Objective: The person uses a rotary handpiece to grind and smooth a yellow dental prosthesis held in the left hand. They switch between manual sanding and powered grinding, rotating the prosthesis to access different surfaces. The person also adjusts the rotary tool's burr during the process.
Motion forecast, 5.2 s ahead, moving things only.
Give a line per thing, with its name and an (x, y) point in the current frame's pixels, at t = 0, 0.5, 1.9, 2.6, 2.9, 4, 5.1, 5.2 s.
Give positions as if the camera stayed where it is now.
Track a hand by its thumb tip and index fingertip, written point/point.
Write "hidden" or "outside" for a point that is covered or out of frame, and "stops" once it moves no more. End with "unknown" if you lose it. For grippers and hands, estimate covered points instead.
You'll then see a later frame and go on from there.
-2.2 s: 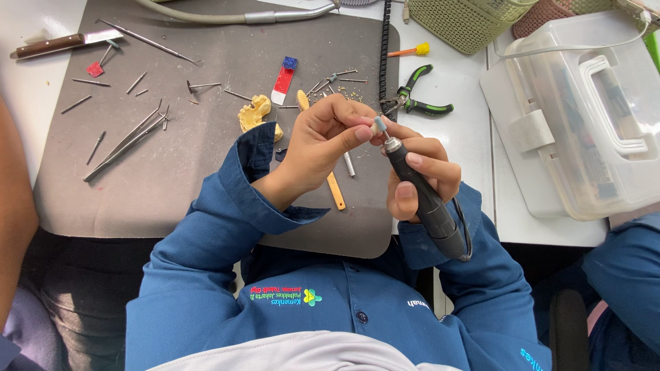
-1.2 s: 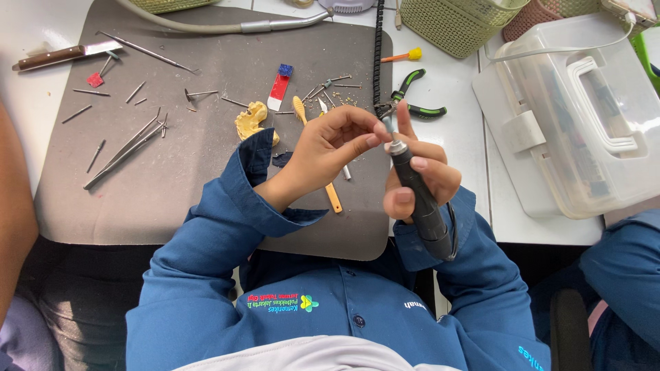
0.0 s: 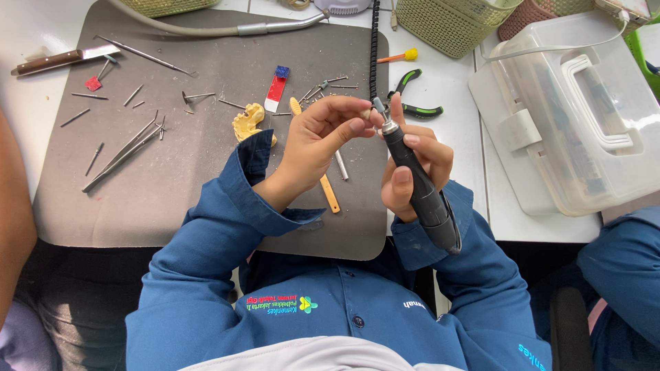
black rotary handpiece: (421, 188) (422, 179) (358, 171) (424, 169) (427, 179) stops
small ivory dental crown: (366, 114) (356, 104) hidden (354, 106) (363, 121) stops
left hand: (356, 123)/(365, 107) (348, 110)/(358, 97) (99, 14)/outside (347, 110)/(358, 100) (356, 125)/(365, 116) stops
right hand: (405, 168)/(413, 140) (402, 157)/(409, 130) (326, 136)/(331, 131) (402, 161)/(405, 126) (406, 162)/(407, 135) (401, 167)/(402, 141) stops

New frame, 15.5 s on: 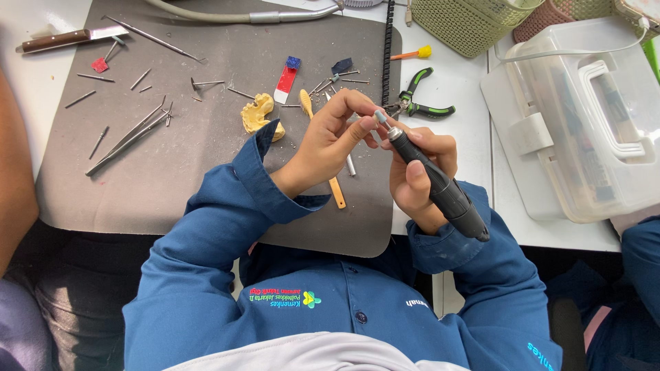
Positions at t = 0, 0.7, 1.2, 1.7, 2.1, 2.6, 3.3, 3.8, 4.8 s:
black rotary handpiece: (436, 181) (431, 138) (410, 138) stops
yellow dental arch model: (260, 115) (260, 115) (260, 115) (260, 115) (260, 115) (260, 115) (260, 115) (260, 115) (270, 130)
left hand: (370, 124)/(375, 114) (266, 104)/(260, 99) (252, 100)/(245, 99) (257, 96)/(250, 95) (258, 94)/(251, 95) (254, 95)/(249, 95) (254, 95)/(247, 95) (257, 99)/(249, 99) (274, 115)/(265, 114)
right hand: (416, 162)/(416, 138) (400, 108)/(397, 96) (371, 118)/(371, 102) (370, 115)/(370, 102) (367, 117)/(367, 104) stops

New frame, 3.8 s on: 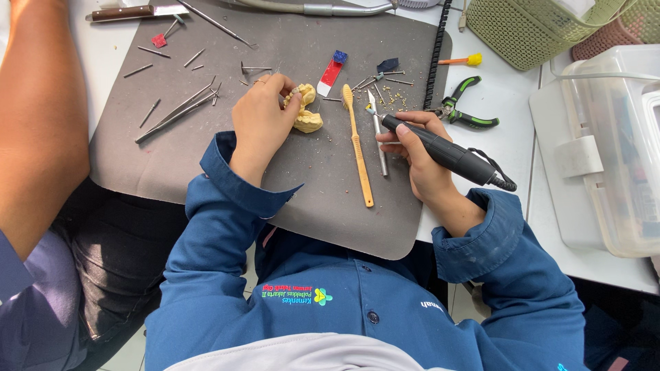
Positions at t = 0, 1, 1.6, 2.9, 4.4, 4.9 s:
black rotary handpiece: (443, 150) (445, 150) (450, 151) (402, 193) (442, 232) (445, 237)
yellow dental arch model: (303, 109) (311, 127) (332, 131) (350, 172) (402, 217) (404, 221)
left hand: (299, 94)/(291, 93) (314, 112)/(304, 110) (332, 128)/(321, 119) (362, 185)/(349, 200) (387, 230)/(397, 215) (403, 228)/(402, 225)
right hand: (402, 129)/(400, 116) (405, 127)/(404, 114) (412, 127)/(411, 113) (365, 189)/(370, 161) (387, 214)/(422, 227) (395, 219)/(424, 232)

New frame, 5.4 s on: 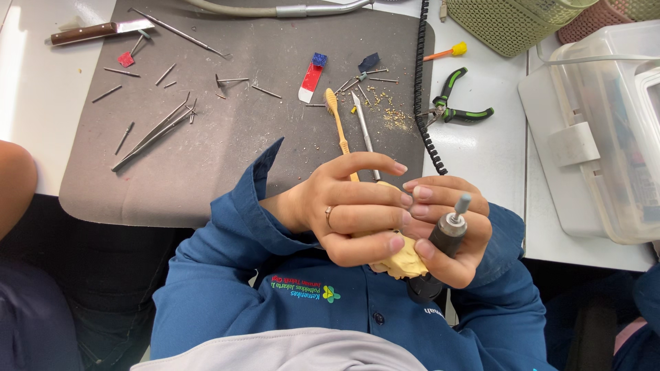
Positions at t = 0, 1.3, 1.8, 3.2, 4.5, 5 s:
black rotary handpiece: (441, 247) (444, 243) (447, 229) (468, 164) (456, 185) (475, 190)
yellow dental arch model: (398, 243) (403, 237) (401, 229) (382, 145) (404, 147) (414, 164)
left hand: (402, 236)/(392, 239) (398, 240)/(395, 235) (388, 230)/(396, 250) (366, 119)/(397, 127) (374, 138)/(406, 129) (389, 166)/(404, 137)
right hand: (385, 234)/(418, 243) (392, 225)/(422, 241) (394, 217)/(425, 230) (433, 120)/(432, 105) (421, 178)/(445, 140) (454, 192)/(460, 148)

